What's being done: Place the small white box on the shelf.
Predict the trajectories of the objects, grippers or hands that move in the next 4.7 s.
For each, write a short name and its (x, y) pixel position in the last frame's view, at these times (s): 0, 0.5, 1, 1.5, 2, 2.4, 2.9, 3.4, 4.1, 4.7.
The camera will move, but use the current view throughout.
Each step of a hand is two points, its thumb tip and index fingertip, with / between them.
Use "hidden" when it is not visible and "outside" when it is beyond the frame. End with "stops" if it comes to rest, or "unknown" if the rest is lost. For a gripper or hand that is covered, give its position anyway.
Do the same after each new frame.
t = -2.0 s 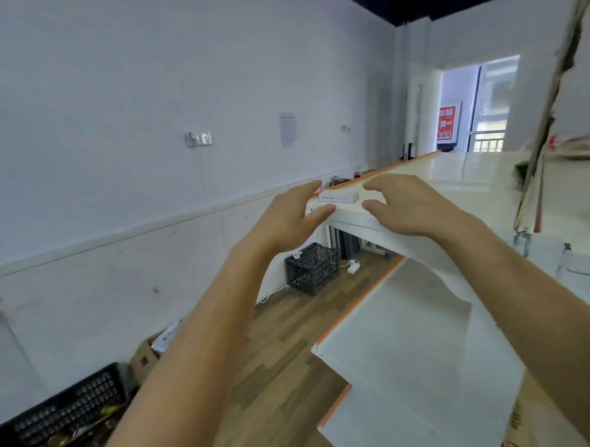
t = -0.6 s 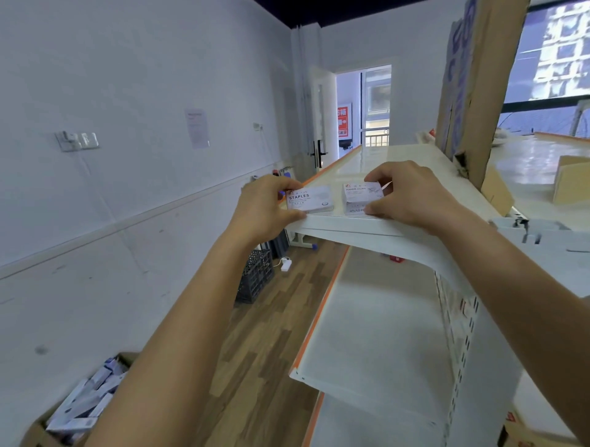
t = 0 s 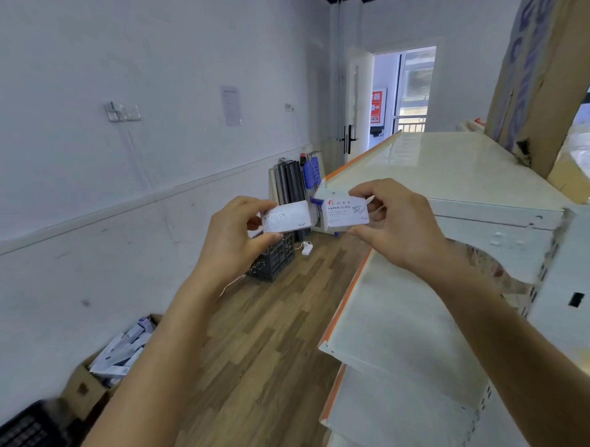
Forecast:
white staples box: (288, 218) (211, 285) (199, 295) (236, 250) (267, 223) (296, 212) (340, 198) (366, 193) (397, 188) (414, 188)
white paper clip box: (346, 212) (258, 284) (231, 291) (258, 251) (279, 225) (305, 214) (348, 200) (372, 194) (399, 188) (413, 185)
left hand: (279, 234)/(277, 203) (201, 303)/(201, 272) (190, 307)/(193, 283) (229, 256)/(233, 241) (260, 226)/(265, 216) (289, 213)/(296, 205) (334, 198)/(340, 192) (360, 192)/(368, 187) (392, 186)/(400, 181) (408, 186)/(417, 182)
right hand: (347, 228)/(349, 191) (263, 299)/(261, 268) (231, 302)/(234, 279) (257, 257)/(260, 244) (276, 229)/(282, 220) (302, 218)/(308, 210) (346, 203)/(352, 196) (369, 196)/(376, 191) (396, 190)/(402, 185) (410, 189)/(415, 181)

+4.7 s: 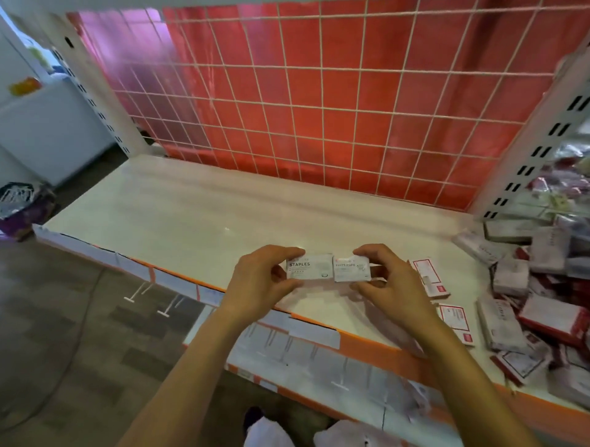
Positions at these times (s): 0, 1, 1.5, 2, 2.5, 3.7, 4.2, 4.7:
white staples box: (310, 267) (281, 248) (279, 245) (278, 243) (276, 244) (276, 246) (276, 244) (270, 241)
white paper clip box: (351, 269) (318, 257) (317, 256) (317, 252) (317, 254) (318, 252) (314, 258) (320, 260)
left hand: (300, 281)/(302, 249) (270, 262)/(279, 238) (269, 252)/(279, 237) (270, 252)/(280, 228) (265, 257)/(275, 231) (272, 251)/(272, 238) (282, 255)/(283, 242) (275, 254)/(279, 234)
right hand: (353, 283)/(354, 256) (320, 264)/(326, 241) (316, 268)/(317, 249) (307, 268)/(319, 239) (305, 270)/(312, 242) (312, 264)/(316, 245) (302, 265)/(305, 248) (314, 268)/(318, 251)

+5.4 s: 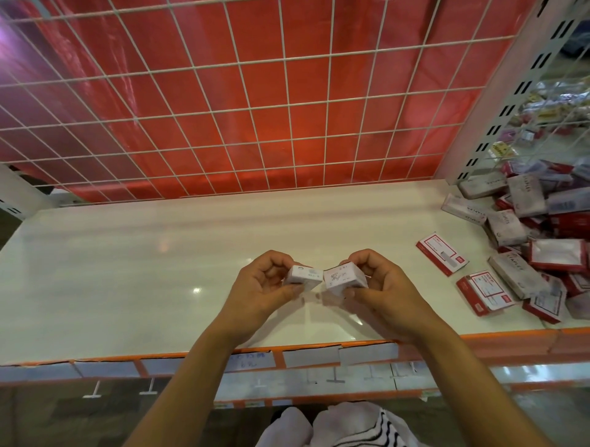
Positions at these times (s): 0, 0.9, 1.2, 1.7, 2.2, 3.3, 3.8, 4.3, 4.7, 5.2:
white staples box: (304, 276) (294, 278) (300, 280) (287, 275) (253, 285) (200, 287) (116, 263) (76, 231) (77, 222) (77, 220)
white paper clip box: (344, 278) (345, 279) (345, 280) (335, 285) (309, 291) (246, 281) (158, 261) (126, 229) (131, 216) (141, 211)
left hand: (303, 289)/(300, 270) (303, 281)/(294, 272) (300, 295)/(293, 276) (282, 293)/(274, 258) (248, 275)/(260, 258) (204, 297)/(204, 263) (112, 274)/(113, 247) (73, 241)/(71, 219) (73, 228)/(74, 210) (73, 226)/(76, 206)
right hand: (342, 294)/(344, 273) (336, 285)/(326, 250) (341, 293)/(330, 251) (330, 305)/(326, 270) (296, 301)/(307, 261) (247, 290)/(239, 259) (162, 268)/(159, 237) (129, 235)/(130, 209) (134, 222)/(135, 201) (142, 221)/(143, 201)

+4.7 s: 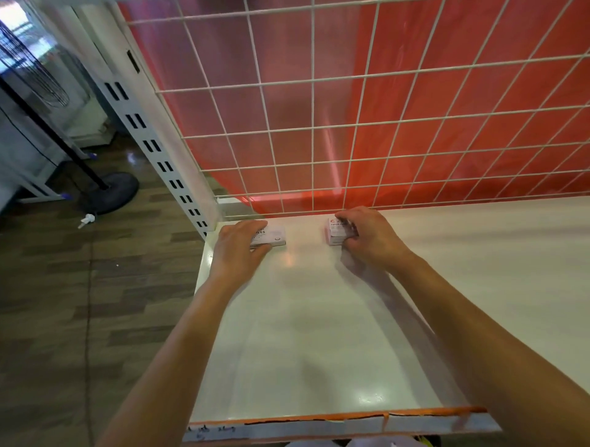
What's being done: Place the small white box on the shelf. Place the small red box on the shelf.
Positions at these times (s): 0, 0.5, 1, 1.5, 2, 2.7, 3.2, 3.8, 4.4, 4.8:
white paper clip box: (340, 231) (348, 226) (351, 224) stops
left hand: (268, 245)/(262, 223) (268, 242)/(266, 219) (268, 241)/(264, 216) (325, 242)/(321, 214) (487, 262)/(490, 221) outside outside outside outside outside
right hand: (345, 238)/(336, 213) (349, 236)/(343, 214) (357, 234)/(346, 211) (364, 242)/(372, 206) (493, 271)/(504, 232) outside outside outside outside outside

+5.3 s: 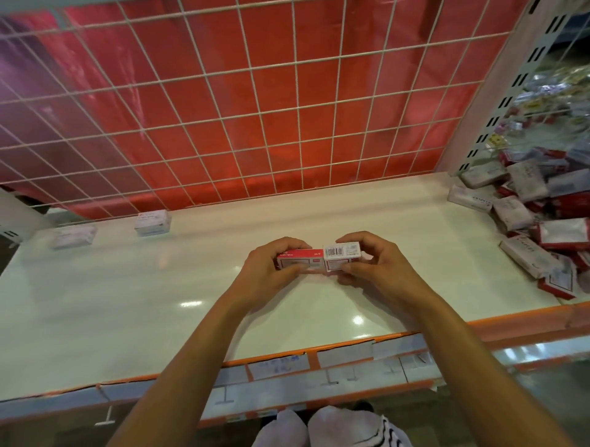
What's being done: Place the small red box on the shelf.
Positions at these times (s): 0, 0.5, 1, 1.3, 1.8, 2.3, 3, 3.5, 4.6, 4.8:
flat red and white box: (301, 259) (287, 255) (285, 258) (283, 257) (282, 254) (275, 251) (282, 251) (283, 252) (286, 253) (283, 258)
thick red and white box: (342, 255) (329, 256) (324, 260) (323, 255) (322, 252) (328, 247) (328, 251) (325, 252) (327, 251) (326, 258)
left hand: (305, 264)/(313, 249) (293, 271)/(290, 238) (292, 263)/(289, 245) (288, 263)/(288, 249) (286, 259)/(287, 247) (284, 257)/(287, 240) (286, 258)/(287, 240) (287, 258)/(290, 246) (291, 256)/(302, 235) (289, 257)/(303, 235)
right hand: (341, 269)/(337, 247) (325, 273)/(323, 241) (323, 260)/(316, 243) (320, 265)/(316, 245) (319, 262)/(316, 240) (319, 256)/(315, 227) (323, 262)/(314, 229) (318, 266)/(321, 242) (311, 263)/(315, 240) (310, 267)/(310, 242)

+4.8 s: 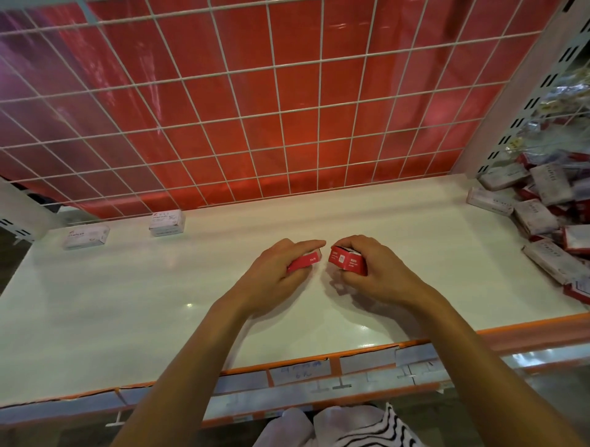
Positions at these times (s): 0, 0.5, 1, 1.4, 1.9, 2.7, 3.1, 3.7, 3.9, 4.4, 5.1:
flat red and white box: (304, 261) (299, 258) (285, 250) (264, 232) (264, 211) (269, 207) stops
thick red and white box: (348, 261) (342, 255) (331, 248) (325, 227) (326, 202) (337, 200) stops
flat white box: (556, 262) (556, 262) (556, 262) (556, 262) (556, 262) (556, 262) (556, 262) (556, 262) (553, 264) (546, 268) (505, 262)
red box with white label: (579, 290) (579, 290) (579, 290) (579, 290) (579, 290) (579, 290) (579, 290) (579, 290) (579, 290) (567, 285) (552, 278)
left hand: (310, 260)/(323, 238) (307, 272)/(302, 240) (294, 262)/(289, 233) (268, 239)/(263, 217) (269, 219)/(263, 199) (272, 218)/(272, 194) (306, 207)/(301, 180) (455, 235)/(459, 197) (497, 246)/(508, 213) (528, 267)/(564, 249) (516, 271)/(519, 244)
right hand: (331, 271)/(331, 245) (337, 274)/(335, 237) (329, 258)/(324, 228) (327, 236)/(320, 210) (327, 212)/(319, 190) (340, 212)/(330, 185) (350, 215)/(352, 184) (454, 239)/(468, 206) (506, 248)/(517, 215) (577, 287)/(585, 272) (564, 304)/(566, 265)

